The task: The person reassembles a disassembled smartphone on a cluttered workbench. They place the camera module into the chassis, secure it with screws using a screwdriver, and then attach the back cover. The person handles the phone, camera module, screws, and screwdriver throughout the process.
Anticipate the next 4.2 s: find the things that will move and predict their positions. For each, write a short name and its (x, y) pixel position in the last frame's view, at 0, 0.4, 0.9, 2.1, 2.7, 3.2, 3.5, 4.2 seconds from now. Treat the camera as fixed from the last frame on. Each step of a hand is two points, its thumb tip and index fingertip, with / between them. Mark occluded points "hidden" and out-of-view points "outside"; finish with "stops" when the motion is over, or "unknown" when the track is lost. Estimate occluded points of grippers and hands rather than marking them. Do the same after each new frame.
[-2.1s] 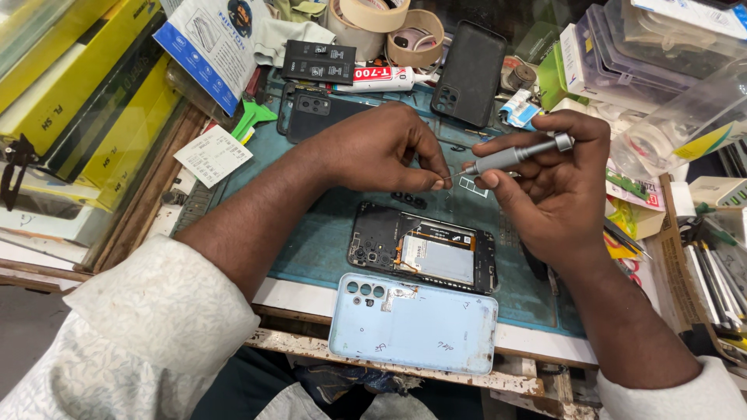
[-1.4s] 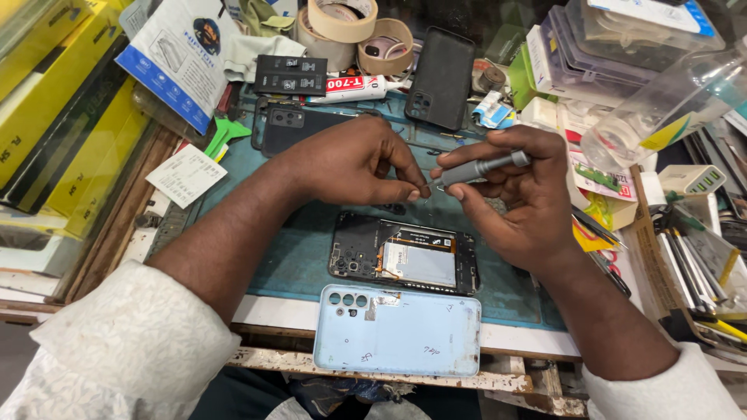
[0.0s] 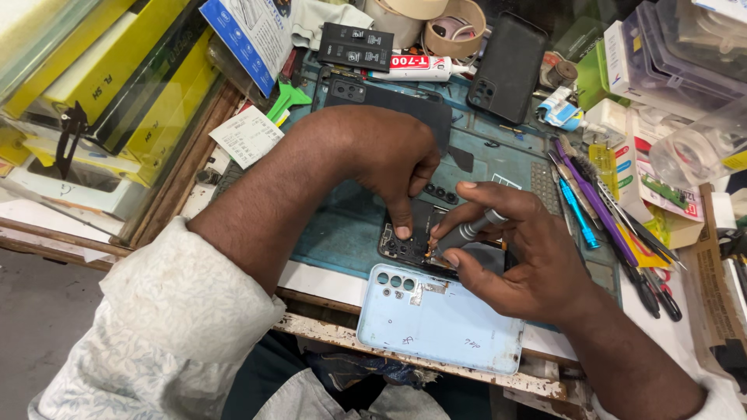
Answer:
grey precision screwdriver: (467, 231) (465, 232) (459, 238) (458, 233) (458, 236) (464, 232) (464, 236) (577, 158)
right hand: (449, 259)/(461, 185) (446, 261)/(457, 190) (447, 265)/(453, 193) (449, 259)/(455, 192) (449, 259)/(451, 198) (455, 259)/(454, 201) (464, 261)/(461, 199) (561, 169)/(602, 106)

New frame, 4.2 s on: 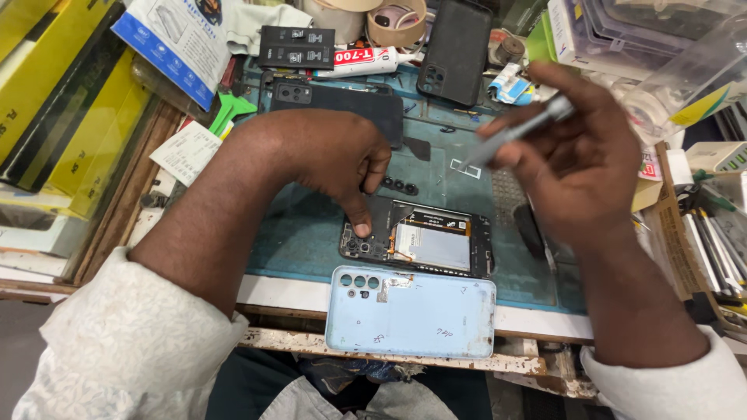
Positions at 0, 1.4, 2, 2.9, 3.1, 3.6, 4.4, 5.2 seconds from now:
grey precision screwdriver: (514, 134) (492, 129) (491, 130) (488, 132) (486, 132) (439, 163) (431, 166) (403, 157)
left hand: (360, 238)/(359, 195) (413, 190)/(410, 166) (412, 171)/(417, 161) (413, 170)/(417, 163) (413, 173)/(418, 167) (355, 212)/(348, 190) stops
right hand: (501, 148)/(528, 79) (492, 142)/(516, 88) (489, 142)/(513, 93) (488, 144)/(509, 98) (484, 149)/(507, 99) (439, 184)/(444, 130) (430, 185)/(427, 130) (405, 177)/(386, 107)

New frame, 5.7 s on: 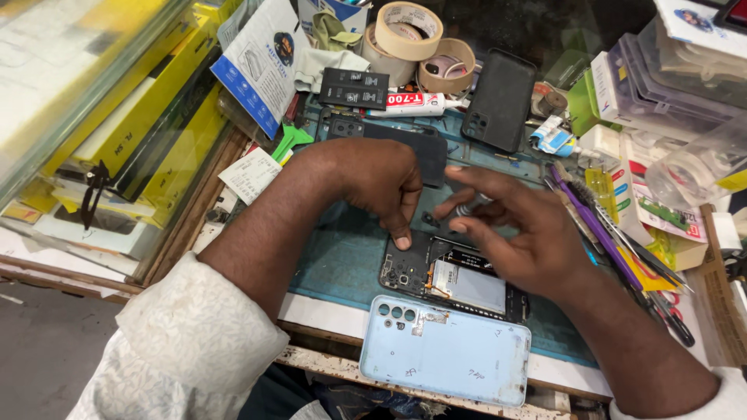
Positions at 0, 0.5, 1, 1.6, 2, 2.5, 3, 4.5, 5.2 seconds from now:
grey precision screwdriver: (463, 210) (461, 209) (462, 211) (462, 215) (460, 217) (463, 212) (537, 167) (517, 177) (522, 174)
left hand: (398, 250)/(390, 229) (399, 252)/(391, 228) (398, 252)/(389, 230) (398, 252)/(391, 229) (397, 253)/(388, 229) (400, 252)/(390, 230) (404, 251)/(392, 227) (446, 225)/(443, 208) (450, 207)/(453, 198)
right hand: (456, 228)/(452, 165) (454, 230)/(454, 170) (456, 231)/(456, 173) (455, 234)/(452, 180) (454, 237)/(454, 181) (460, 229)/(458, 172) (523, 176)/(545, 121) (498, 190)/(530, 137) (505, 187)/(543, 140)

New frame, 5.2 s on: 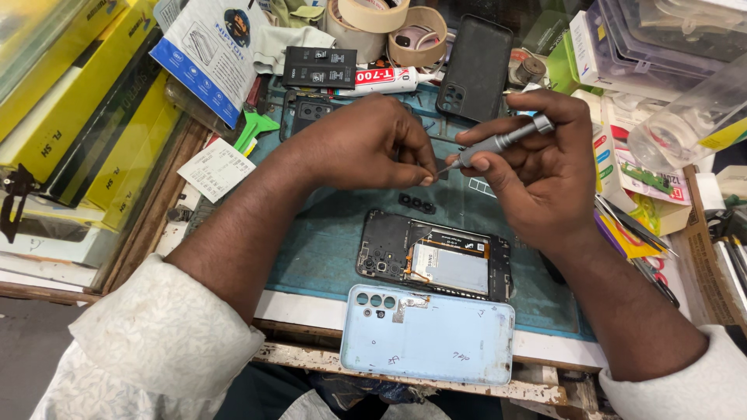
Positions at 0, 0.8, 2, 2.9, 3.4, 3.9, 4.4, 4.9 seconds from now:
grey precision screwdriver: (496, 144) (516, 139) (404, 160) (391, 167) (401, 166) (390, 176) stops
left hand: (425, 184)/(427, 175) (437, 169)/(440, 167) (349, 221)/(338, 200) (353, 232)/(333, 202) stops
right hand: (479, 158)/(515, 105) (499, 147)/(543, 113) (398, 183)/(394, 113) (393, 193)/(379, 116) (391, 186)/(381, 119) (381, 197)/(369, 128) stops

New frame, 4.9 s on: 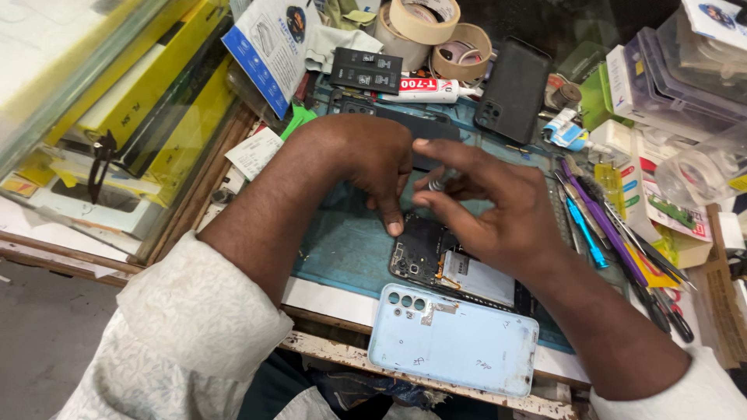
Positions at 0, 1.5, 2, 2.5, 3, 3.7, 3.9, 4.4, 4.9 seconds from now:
grey precision screwdriver: (435, 184) (437, 186) (542, 149) (522, 168) (522, 164) (515, 151) (517, 149) (537, 136) (559, 125)
left hand: (385, 235)/(372, 206) (386, 233)/(375, 205) (402, 227)/(377, 208) (406, 220)/(379, 206) (420, 203)/(413, 195) (454, 201)/(453, 192) (456, 198)/(452, 192) (460, 183)/(462, 179) (472, 144)/(469, 148)
right hand: (423, 202)/(422, 139) (425, 201)/(421, 148) (525, 159)/(540, 98) (508, 186)/(504, 133) (508, 176)/(509, 121) (501, 164)/(524, 100) (502, 164)/(527, 99) (520, 149)/(563, 81) (544, 136)/(593, 107)

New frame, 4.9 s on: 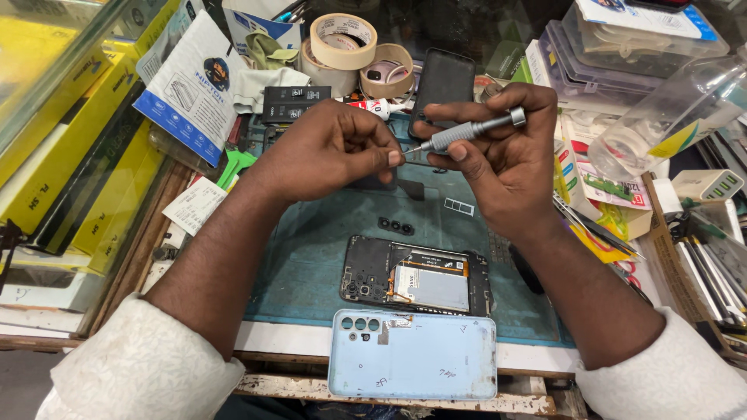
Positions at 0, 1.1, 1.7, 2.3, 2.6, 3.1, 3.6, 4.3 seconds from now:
grey precision screwdriver: (467, 131) (364, 254) (351, 263) (339, 272) stops
left hand: (396, 160)/(396, 165) (341, 251)/(336, 229) (336, 258)/(333, 237) (335, 252)/(335, 234) (335, 253)/(338, 234) (339, 250)/(344, 233) stops
right hand: (456, 143)/(492, 109) (361, 280)/(351, 219) (348, 290)/(332, 235) (348, 296)/(316, 233) (346, 295)/(315, 231) (347, 296)/(315, 244) (345, 300)/(317, 242) (349, 295)/(322, 239)

